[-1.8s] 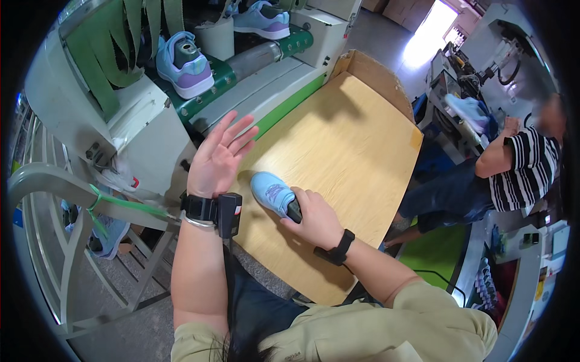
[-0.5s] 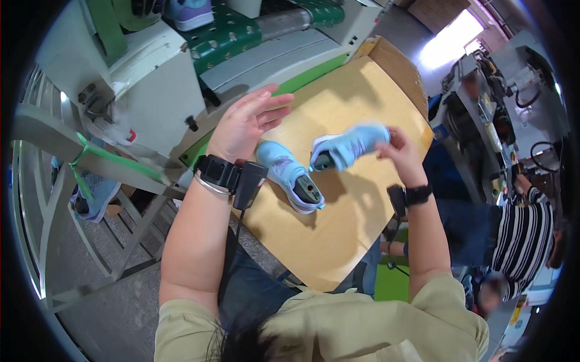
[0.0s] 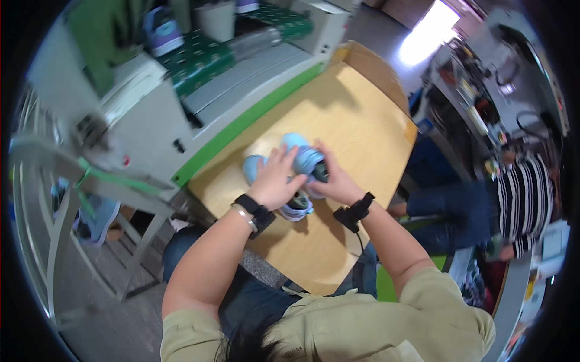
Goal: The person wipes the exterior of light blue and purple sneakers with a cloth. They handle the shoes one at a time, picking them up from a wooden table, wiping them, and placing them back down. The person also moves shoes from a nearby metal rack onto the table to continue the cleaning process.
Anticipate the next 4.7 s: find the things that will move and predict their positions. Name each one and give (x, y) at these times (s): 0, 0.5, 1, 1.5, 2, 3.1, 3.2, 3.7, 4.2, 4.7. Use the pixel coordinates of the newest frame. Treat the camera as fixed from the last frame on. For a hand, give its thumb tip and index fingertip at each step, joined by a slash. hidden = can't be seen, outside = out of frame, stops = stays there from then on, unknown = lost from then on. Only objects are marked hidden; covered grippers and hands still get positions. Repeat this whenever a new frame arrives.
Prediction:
light blue and purple sneaker: (306, 161) (321, 178) (309, 178) (309, 178) (309, 178) (309, 178) (309, 178) (309, 178) (327, 111) (260, 7)
light blue and purple sneaker: hidden hidden hidden (414, 123) (414, 123) (414, 123) (358, 171) (300, 113) (199, 60) (156, 31)
left hand: (302, 178)/(293, 147) (282, 171)/(294, 152) (279, 170)/(288, 150) (283, 173)/(293, 152) (288, 177)/(294, 155) (301, 181)/(303, 157) (302, 179)/(303, 157) (268, 133)/(307, 124) (187, 80)/(218, 66) (188, 90)/(220, 77)
right hand: (310, 185)/(319, 141) (298, 199)/(317, 165) (295, 216)/(317, 179) (298, 217)/(319, 180) (305, 220)/(323, 184) (378, 165)/(384, 153) (366, 173)/(371, 163) (354, 158)/(355, 107) (340, 128)/(358, 100) (282, 48)/(292, 19)

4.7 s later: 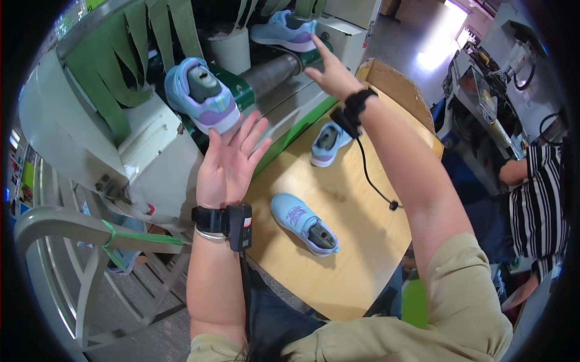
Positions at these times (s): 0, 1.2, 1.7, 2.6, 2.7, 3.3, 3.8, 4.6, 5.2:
light blue and purple sneaker: (304, 224) (305, 225) (344, 100) (285, 20) (285, 20) (285, 20) (285, 20) hidden hidden
light blue and purple sneaker: (330, 142) (259, 125) (235, 116) (215, 93) (193, 80) stops
light blue and purple sneaker: hidden hidden hidden (455, 146) (455, 146) (455, 146) (409, 105) (321, 232) (316, 233)
left hand: (207, 128)/(241, 110) (242, 143)/(286, 125) (242, 141)/(260, 120) (236, 133)/(253, 114) (232, 134)/(248, 113) (291, 158)/(297, 152) (302, 162)/(308, 155) (318, 177)/(316, 169) (297, 188)/(296, 181)
right hand: (307, 69)/(314, 36) (318, 244)/(325, 207) (364, 116)/(377, 92) (322, 281)/(315, 254) (323, 283)/(316, 256) (342, 178)/(342, 151) (396, 116)/(416, 106) (338, 247)/(344, 211) (330, 250)/(340, 215)

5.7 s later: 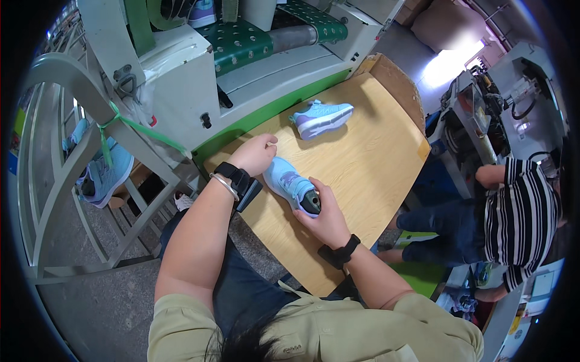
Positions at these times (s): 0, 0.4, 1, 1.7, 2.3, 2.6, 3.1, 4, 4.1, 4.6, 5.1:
light blue and purple sneaker: (292, 186) (293, 191) (293, 191) (291, 186) (335, 3) outside outside outside outside outside hidden
light blue and purple sneaker: (322, 119) (322, 119) (332, 149) (266, 54) (238, 33) (218, 16) (218, 16) (218, 16) (218, 16) (218, 16) hidden
light blue and purple sneaker: hidden hidden hidden hidden hidden (444, 136) (444, 136) (283, 173) (279, 173) (276, 183) (277, 187)
left hand: (273, 147)/(274, 143) (272, 149)/(272, 143) (276, 149)/(273, 143) (240, 56)/(293, 61) (244, 63)/(268, 56) (258, 76)/(276, 70) (285, 101)/(289, 99) (296, 114)/(293, 109) (299, 112)/(296, 109) stops
right hand: (298, 212)/(313, 180) (314, 172)/(316, 152) (333, 145)/(352, 139) (298, 216)/(310, 175) (338, 19)/outside (299, 99)/(297, 72) (338, 161)/(344, 135) (315, 177)/(310, 144) (304, 179)/(309, 144) stops

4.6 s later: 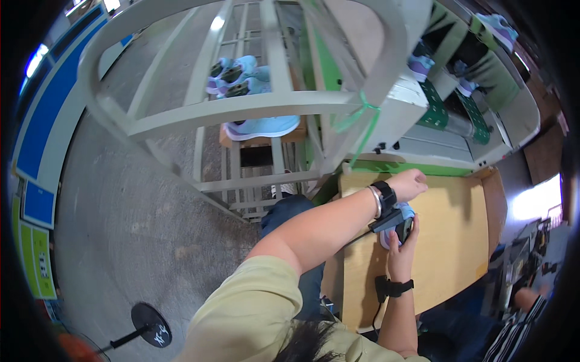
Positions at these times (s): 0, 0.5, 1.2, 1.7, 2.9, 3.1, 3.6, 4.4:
light blue and purple sneaker: (398, 226) (392, 229) (391, 227) (397, 227) (446, 106) (450, 98) (441, 70) (441, 70)
light blue and purple sneaker: hidden (421, 268) (421, 268) (421, 268) (411, 269) (497, 177) (474, 97) (474, 97)
light blue and purple sneaker: hidden hidden hidden hidden hidden hidden (513, 245) (480, 206)
left hand: (427, 188)/(422, 180) (428, 186)/(423, 178) (427, 184)/(422, 176) (425, 189)/(421, 180) (422, 108)/(438, 115) (425, 116)/(436, 122) (432, 145)/(430, 144) (430, 165)/(422, 166)
right hand: (394, 233)/(416, 216) (397, 231)/(417, 213) (397, 230)/(418, 213) (404, 229)/(420, 220) (401, 292)/(419, 277) (489, 199)/(503, 193) (459, 151)/(474, 128) (478, 203)/(483, 200)

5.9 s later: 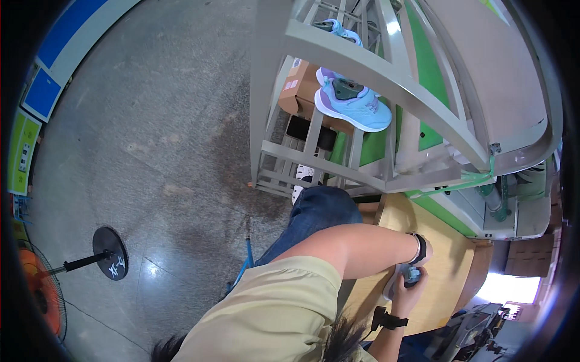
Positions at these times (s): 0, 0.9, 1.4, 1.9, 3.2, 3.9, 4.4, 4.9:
right hand: (401, 276)/(419, 267) (403, 274)/(420, 267) (403, 274)/(420, 267) (403, 274)/(420, 267) (406, 275)/(422, 270) (404, 276)/(420, 270) (421, 268)/(417, 265) (432, 255)/(454, 264)

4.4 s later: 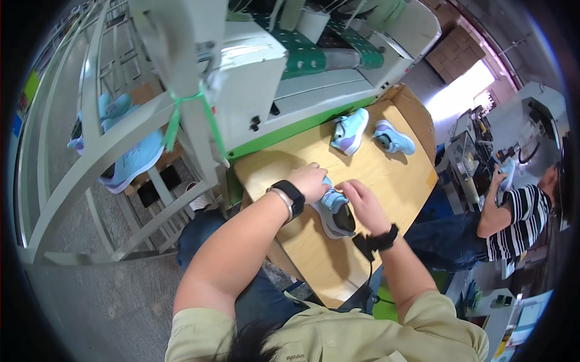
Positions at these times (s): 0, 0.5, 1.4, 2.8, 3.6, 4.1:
light blue and purple sneaker: (332, 208) (333, 213) (363, 176) (373, 53) hidden hidden
light blue and purple sneaker: (350, 130) (369, 141) (311, 58) (279, 28) stops
light blue and purple sneaker: (393, 138) (393, 138) (393, 138) (393, 138) (377, 171) (359, 180)
light blue and purple sneaker: hidden hidden (365, 175) (365, 175) (365, 175) (346, 186)
left hand: (327, 187)/(323, 177) (328, 185)/(323, 172) (307, 69)/(325, 74) (336, 150)/(337, 134) (339, 154)/(340, 140) (339, 194)/(341, 163)
right hand: (342, 190)/(338, 189) (352, 159)/(382, 142) (373, 196)/(382, 171) (360, 179)/(366, 161) (396, 142)/(402, 134) (358, 195)/(364, 170)

